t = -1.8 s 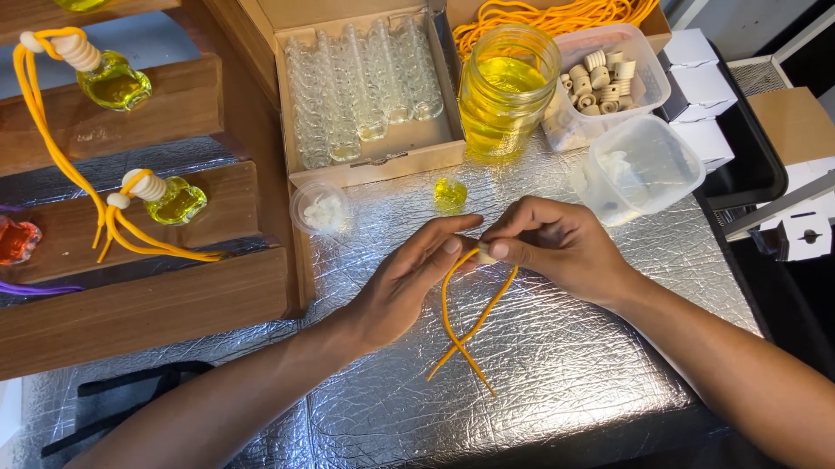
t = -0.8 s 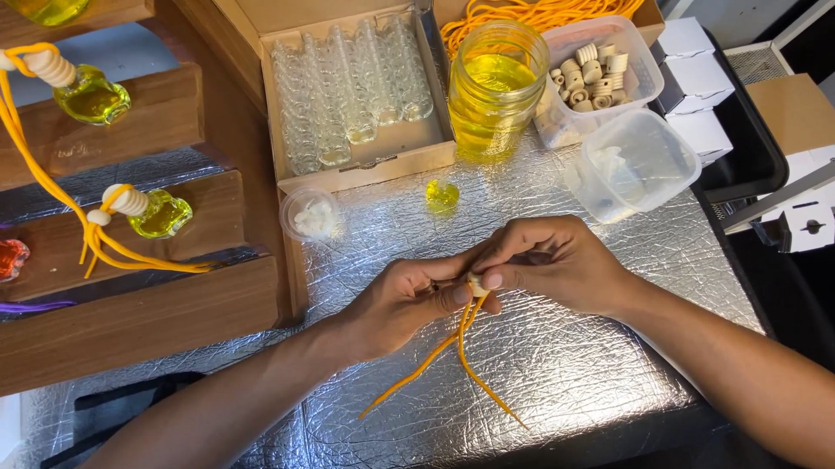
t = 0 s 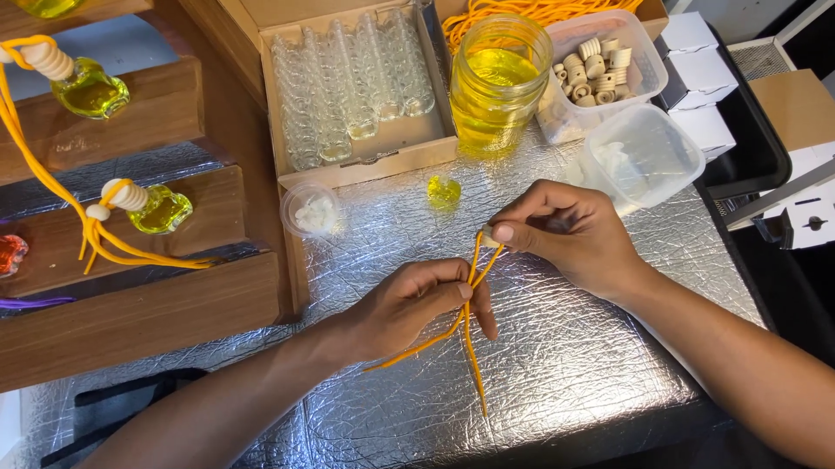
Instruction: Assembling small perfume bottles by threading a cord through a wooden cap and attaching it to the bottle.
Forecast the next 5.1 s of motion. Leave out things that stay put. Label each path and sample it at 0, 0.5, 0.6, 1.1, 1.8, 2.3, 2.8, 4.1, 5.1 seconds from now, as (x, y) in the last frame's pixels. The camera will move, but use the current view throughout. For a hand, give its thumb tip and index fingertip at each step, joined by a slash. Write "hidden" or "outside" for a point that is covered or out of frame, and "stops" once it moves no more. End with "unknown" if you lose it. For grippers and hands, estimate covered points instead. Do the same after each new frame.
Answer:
wooden bottle cap: (491, 237) (501, 214) (504, 209) (497, 209) stops
orange cord: (468, 300) (485, 295) (489, 295) (493, 301) stops
left hand: (471, 295)/(492, 312) (479, 311)/(498, 339) (487, 323)/(505, 347) (493, 358)/(507, 376) (500, 374)/(486, 392) (502, 377)/(487, 396) (493, 381)/(497, 400) (486, 395)/(479, 410) (487, 400)/(478, 413)
right hand: (495, 234)/(497, 223) (507, 207)/(509, 202) (510, 202)/(515, 197) (505, 203)/(507, 196) (501, 195)/(494, 195) (501, 194)/(495, 192) (501, 199)/(502, 201) stops

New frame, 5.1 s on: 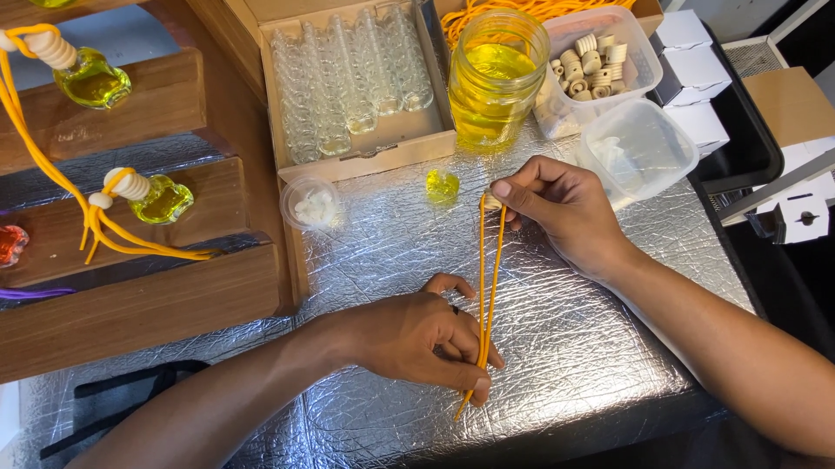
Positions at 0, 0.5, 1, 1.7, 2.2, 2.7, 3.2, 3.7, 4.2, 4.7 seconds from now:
wooden bottle cap: (492, 199) (491, 217) (475, 238) (479, 237) (481, 236) (481, 232) (483, 230) (488, 212) (493, 211) (483, 221)
orange cord: (489, 297) (517, 297) (521, 291) (527, 290) (527, 288) (527, 285) (530, 286) (533, 275) (537, 263) (537, 274)
small glass bottle of yellow perfume: (441, 186) (441, 186) (441, 186) (441, 186) (441, 186) (441, 186) (445, 185) (445, 180) (480, 243) (475, 248)
left hand: (487, 388)/(478, 401) (497, 315)/(500, 323) (454, 250)/(464, 234) (455, 257)/(470, 232) (453, 256)/(471, 231) (449, 247)/(469, 227) (439, 226)/(462, 210) (443, 233)/(461, 203) (482, 278)/(483, 260) (468, 270)/(471, 255)
right hand: (499, 193)/(505, 199) (496, 202)/(500, 210) (483, 232)/(482, 231) (482, 229)/(484, 228) (482, 227)/(483, 227) (484, 226)/(483, 224) (488, 222)/(484, 222) (493, 204)/(493, 202) (498, 202)/(497, 200) (483, 220)/(482, 209)

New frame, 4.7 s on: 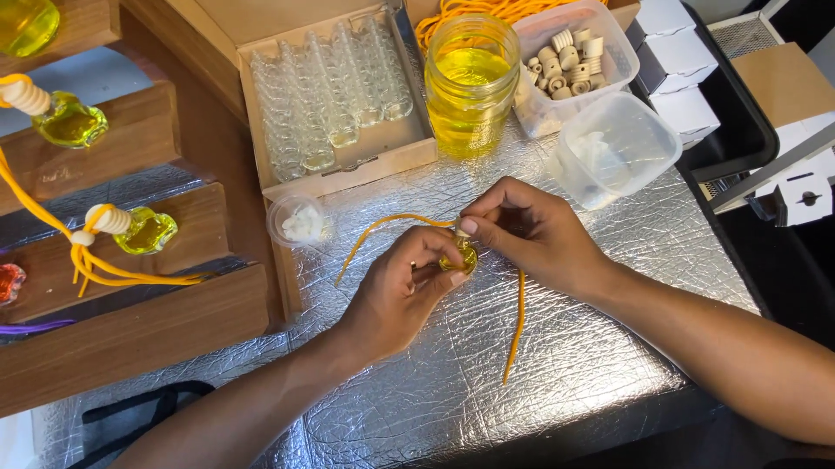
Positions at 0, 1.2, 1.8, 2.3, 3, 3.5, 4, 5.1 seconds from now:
left hand: (453, 278)/(455, 263) (436, 246)/(454, 233) (443, 258)/(454, 233) (446, 265)/(453, 231) (443, 261)/(447, 244) (439, 262)/(449, 234) (439, 267)/(447, 233) (439, 261)/(461, 240)

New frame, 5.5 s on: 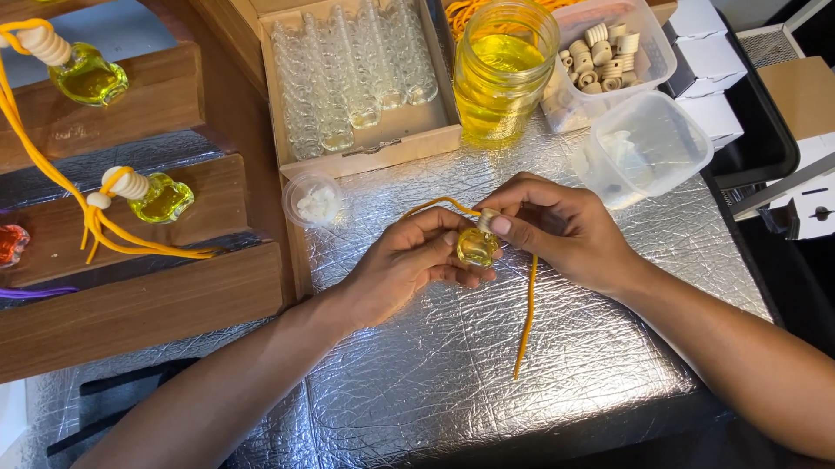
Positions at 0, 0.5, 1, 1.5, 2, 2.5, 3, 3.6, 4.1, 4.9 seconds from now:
wooden bottle cap: (488, 220) (487, 226) (484, 233) (490, 225) (487, 228) (491, 226) (487, 233) (484, 240) stops
orange cord: (534, 270) (533, 272) (533, 277) (533, 271) (533, 275) (533, 272) (534, 277) (532, 283) stops
left hand: (458, 236)/(485, 234) (471, 254)/(492, 240) (481, 263)/(491, 237) (478, 265)/(494, 241) (479, 273)/(489, 242) (460, 245)/(479, 235) (477, 278)/(474, 235) (484, 286)/(476, 243) (485, 287)/(470, 246) (486, 281)/(468, 241)
right hand: (493, 225)/(477, 207) (491, 228)/(474, 212) (489, 239)/(473, 220) (494, 229)/(484, 219) (491, 236)/(483, 220) (500, 229)/(487, 219) (496, 236)/(482, 226) (490, 248)/(479, 230) (485, 256)/(481, 238) (483, 247)/(474, 228)

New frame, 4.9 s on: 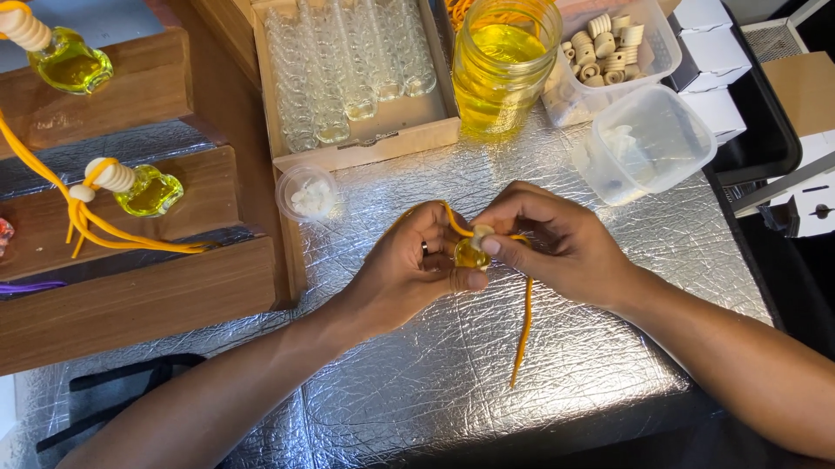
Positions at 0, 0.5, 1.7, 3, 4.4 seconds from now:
wooden bottle cap: (483, 237) (498, 202) (495, 183) stops
orange cord: (528, 287) (537, 276) (527, 207) (519, 199) (462, 217)
small glass bottle of yellow perfume: (471, 254) (482, 217) (488, 205) stops
left hand: (485, 280)/(467, 239) (404, 230)/(438, 217) (426, 275)/(461, 268) (453, 248)/(465, 245) (461, 254)/(470, 254)
right hand: (481, 244)/(472, 226) (495, 220)/(496, 193) (497, 206)/(499, 162) (484, 301)/(496, 294) (476, 250)/(478, 239)

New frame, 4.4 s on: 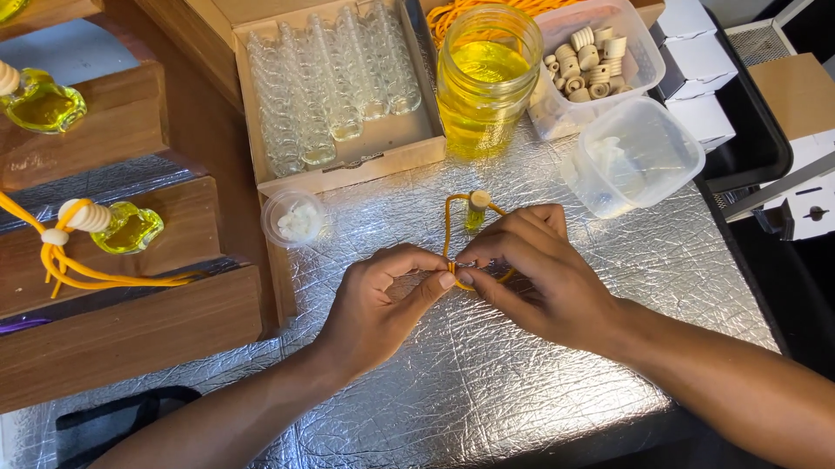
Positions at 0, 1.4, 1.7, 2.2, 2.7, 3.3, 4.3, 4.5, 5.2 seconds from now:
orange cord: (447, 240) (451, 239) (447, 239) (493, 249) (496, 251) (494, 254) (445, 231) (439, 232) (430, 230)
small wooden bead: hidden hidden hidden hidden hidden hidden (466, 246) (455, 252) (445, 257)
left hand: (448, 277)/(457, 276) (452, 287)/(463, 285) (451, 289)/(463, 290) (460, 298)/(460, 299) (455, 292)/(456, 294) (455, 293)/(458, 295) (443, 275)/(444, 279) (436, 277)/(437, 289) (431, 269)/(437, 281)
right hand: (463, 274)/(464, 263) (468, 271)/(475, 272) (476, 276)/(481, 274) (674, 99)/(684, 117) (566, 64)/(573, 76) (551, 60)/(565, 76) (471, 258)/(453, 240) (467, 262)/(448, 241) (462, 268)/(445, 248)

